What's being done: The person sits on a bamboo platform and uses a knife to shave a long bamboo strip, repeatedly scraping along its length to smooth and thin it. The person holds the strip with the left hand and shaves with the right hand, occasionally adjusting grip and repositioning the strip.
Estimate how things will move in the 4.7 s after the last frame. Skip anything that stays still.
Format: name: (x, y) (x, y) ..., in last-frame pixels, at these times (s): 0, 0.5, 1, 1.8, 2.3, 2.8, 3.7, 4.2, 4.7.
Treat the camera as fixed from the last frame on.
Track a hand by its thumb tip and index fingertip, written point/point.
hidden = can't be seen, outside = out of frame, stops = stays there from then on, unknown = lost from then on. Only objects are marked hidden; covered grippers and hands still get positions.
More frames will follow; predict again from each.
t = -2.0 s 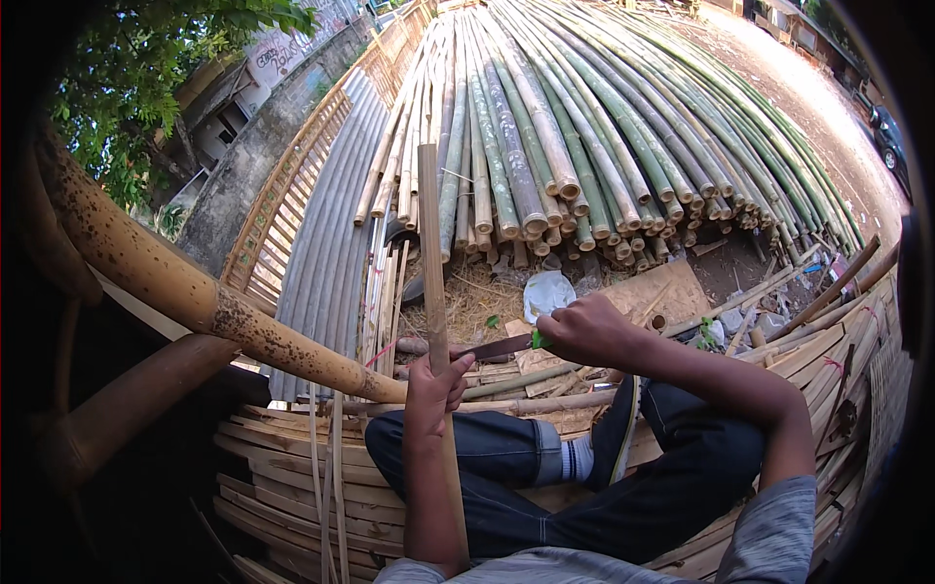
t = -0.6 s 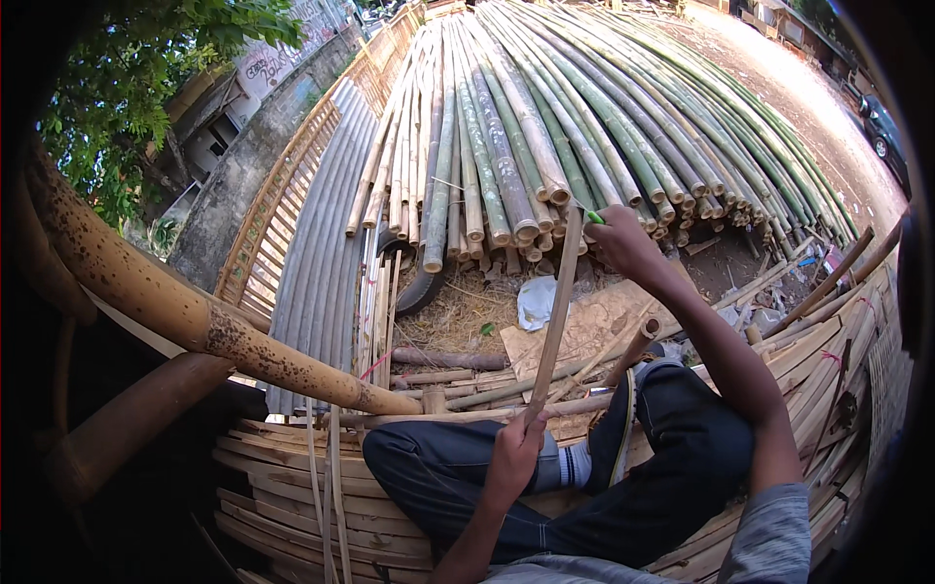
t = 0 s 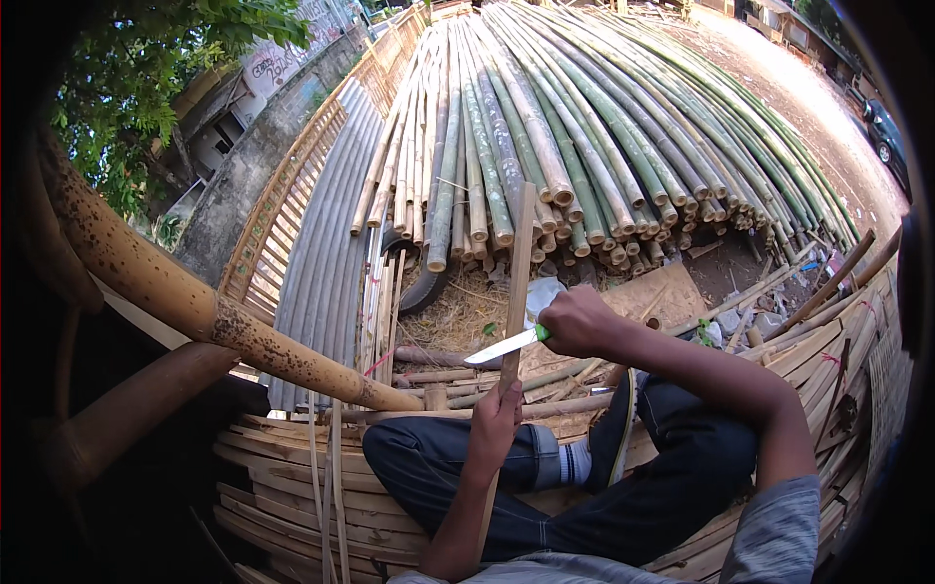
long flat bamboo strip: (510, 372) (505, 373) (516, 373) (519, 388) (504, 371) (526, 365) (513, 368) (556, 374) (512, 369)
knife with green handle: (523, 339) (569, 267) (524, 333) (567, 215) (510, 338) (601, 235) (517, 348) (633, 221) (525, 327)
left hand: (515, 380)/(518, 404) (511, 384)/(512, 409) (517, 384)/(521, 408) (517, 411)/(517, 435) (510, 383)/(513, 409) (530, 385)/(532, 409) (517, 380)/(521, 406) (549, 409)/(549, 433) (518, 376)/(521, 398)
right hand: (545, 334)/(560, 330) (574, 282)/(588, 287) (547, 333)/(562, 332) (568, 245)/(581, 255) (537, 332)/(550, 329) (589, 251)/(600, 265) (541, 342)/(555, 339) (620, 229)/(629, 247) (546, 326)/(560, 325)

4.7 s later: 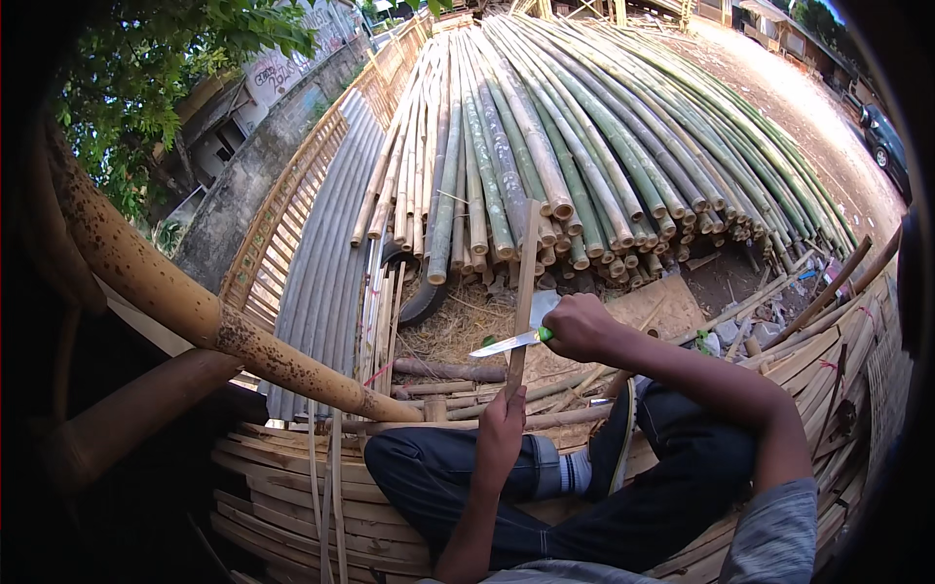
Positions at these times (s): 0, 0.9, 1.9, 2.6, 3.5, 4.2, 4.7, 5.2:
long flat bamboo strip: (514, 380) (509, 379) (501, 383) (510, 378) (509, 379) (502, 366) (580, 395) (535, 376)
knife with green handle: (527, 339) (513, 350) (517, 339) (564, 284) (527, 342) (535, 325) (631, 227) (583, 252)
left hand: (520, 386)/(523, 408) (515, 396)/(517, 419) (505, 393)/(508, 418) (517, 386)/(520, 410) (514, 382)/(517, 405) (505, 365)/(508, 390) (573, 425)/(568, 448) (518, 377)/(543, 409)
right hand: (548, 338)/(561, 337) (539, 348)/(551, 346) (538, 331)/(549, 330) (574, 298)/(589, 300) (546, 330)/(558, 328) (551, 329)/(564, 326) (617, 247)/(625, 248) (561, 274)/(572, 286)

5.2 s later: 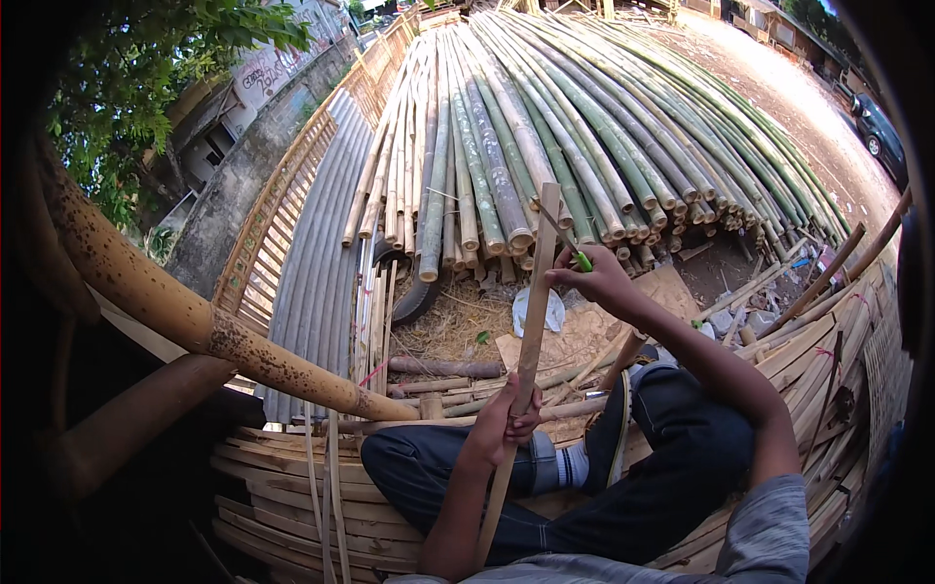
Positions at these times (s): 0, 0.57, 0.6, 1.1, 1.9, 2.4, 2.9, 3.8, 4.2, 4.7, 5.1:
long flat bamboo strip: (526, 371) (505, 372) (505, 369) (504, 363) (495, 370) (504, 369) (546, 377) (524, 379) (511, 371) (564, 384) (522, 367)
knife with green handle: (571, 245) (536, 287) (535, 286) (499, 343) (554, 261) (508, 342) (585, 257) (550, 256) (514, 336) (618, 215) (550, 301)
left hand: (509, 373)/(536, 404) (491, 354)/(516, 381) (489, 354)/(512, 381) (495, 362)/(511, 393) (481, 378)/(501, 408) (500, 372)/(514, 398) (531, 384)/(547, 416) (517, 385)/(528, 411) (507, 375)/(518, 401) (555, 395)/(561, 424) (522, 369)/(529, 392)
right hand: (549, 268)/(561, 279) (523, 309)/(535, 316) (523, 310)/(536, 316) (524, 338)/(535, 335) (553, 270)/(573, 284) (531, 342)/(542, 336) (570, 261)/(582, 273) (559, 271)/(569, 279) (533, 336)/(546, 334) (609, 226)/(617, 238) (560, 312)/(573, 311)

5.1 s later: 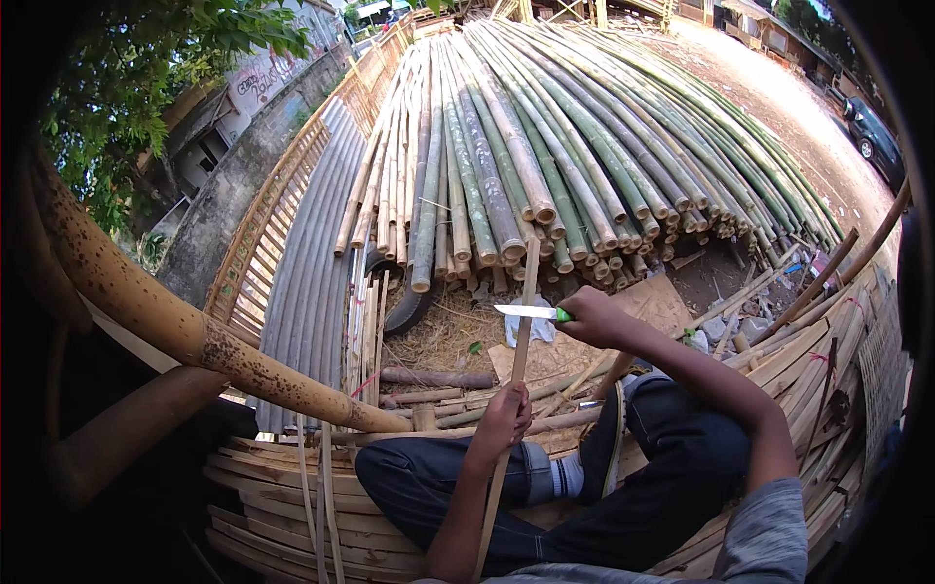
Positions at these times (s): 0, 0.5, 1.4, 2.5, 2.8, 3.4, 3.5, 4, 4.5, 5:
long flat bamboo strip: (517, 380) (524, 389) (512, 391) (489, 380) (550, 393) (501, 381) (502, 383) (520, 390) (501, 383) (520, 399)
knife with green handle: (545, 312) (535, 319) (588, 273) (496, 336) (593, 239) (509, 348) (509, 332) (601, 249) (512, 349) (600, 241)
left hand: (518, 382)/(524, 404) (520, 394)/(528, 419) (500, 386)/(516, 415) (482, 384)/(494, 405) (536, 405)/(545, 428) (489, 374)/(507, 403) (491, 378)/(509, 408) (504, 386)/(521, 422) (498, 387)/(509, 415) (507, 398)/(532, 425)
right hand: (555, 324)/(568, 323) (549, 326)/(561, 327) (570, 282)/(582, 298) (520, 327)/(531, 326) (587, 248)/(595, 258) (524, 346)/(534, 344) (527, 330)/(537, 329) (587, 258)/(601, 274) (530, 346)/(543, 344) (583, 251)/(596, 275)

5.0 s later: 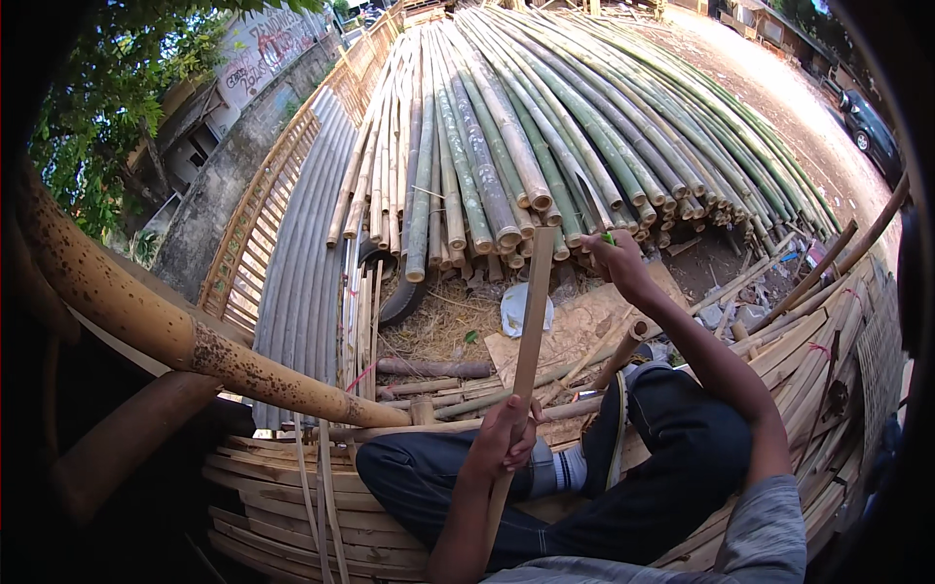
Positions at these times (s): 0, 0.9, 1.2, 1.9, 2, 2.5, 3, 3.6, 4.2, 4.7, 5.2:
long flat bamboo strip: (522, 394) (507, 376) (499, 382) (498, 381) (497, 380) (508, 381) (504, 385) (505, 385) (552, 387) (513, 376) (513, 381)
knife with green handle: (602, 229) (554, 260) (504, 352) (529, 320) (518, 335) (522, 305) (533, 280) (506, 353) (607, 203) (521, 339) (517, 335)
left hand: (509, 394)/(535, 421) (501, 374)/(520, 390) (502, 370)/(514, 388) (506, 381)/(517, 391) (507, 384)/(512, 399) (513, 386)/(517, 408) (509, 390)/(514, 415) (511, 390)/(516, 411) (553, 399)/(553, 420) (522, 378)/(525, 397) (520, 387)/(524, 408)
right hand: (584, 240)/(598, 265) (542, 282)/(553, 295) (524, 351)/(535, 346) (545, 323)/(556, 319) (535, 333)/(546, 330) (539, 313)/(550, 312) (545, 290)/(558, 296) (528, 354)/(537, 350) (590, 220)/(598, 234) (537, 337)/(550, 332) (534, 331)/(547, 329)

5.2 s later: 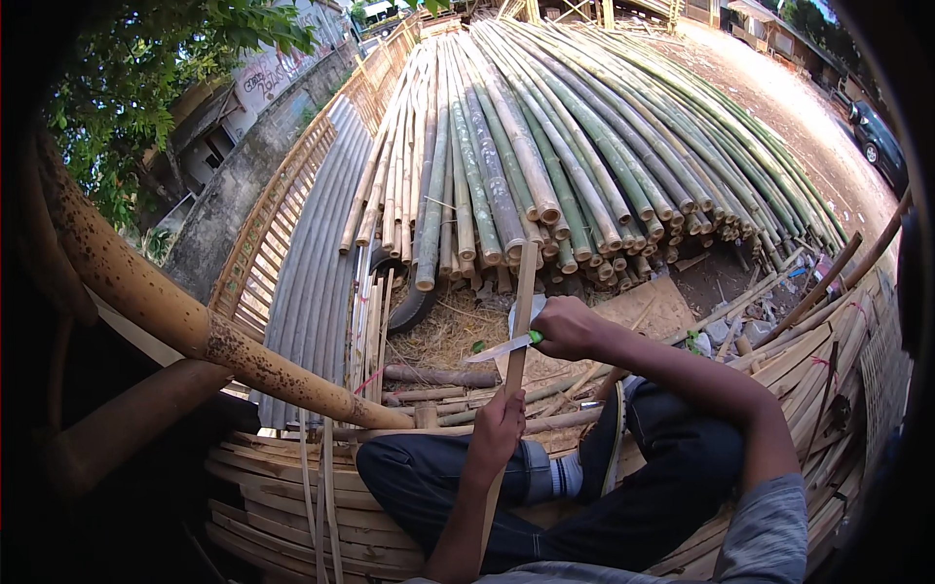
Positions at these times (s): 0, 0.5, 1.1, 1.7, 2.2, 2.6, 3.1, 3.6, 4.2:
long flat bamboo strip: (513, 385) (538, 391) (524, 377) (500, 410) (502, 388) (536, 406) (502, 390) (515, 406) (492, 394)
knife with green handle: (519, 342) (602, 245) (561, 268) (546, 304) (510, 348) (594, 248) (504, 372) (601, 209) (503, 359)
left hand: (519, 391)/(522, 412) (542, 393)/(549, 415) (535, 377)/(526, 387) (496, 422)/(506, 437) (495, 397)/(505, 418) (526, 422)/(531, 444) (495, 394)/(506, 417) (505, 428)/(512, 452) (492, 401)/(500, 421)
right hand: (534, 338)/(548, 337) (591, 254)/(603, 276) (544, 304)/(543, 306) (529, 331)/(540, 327) (530, 342)/(537, 340) (585, 257)/(594, 269) (521, 368)/(533, 363) (594, 212)/(602, 230) (517, 353)/(528, 347)

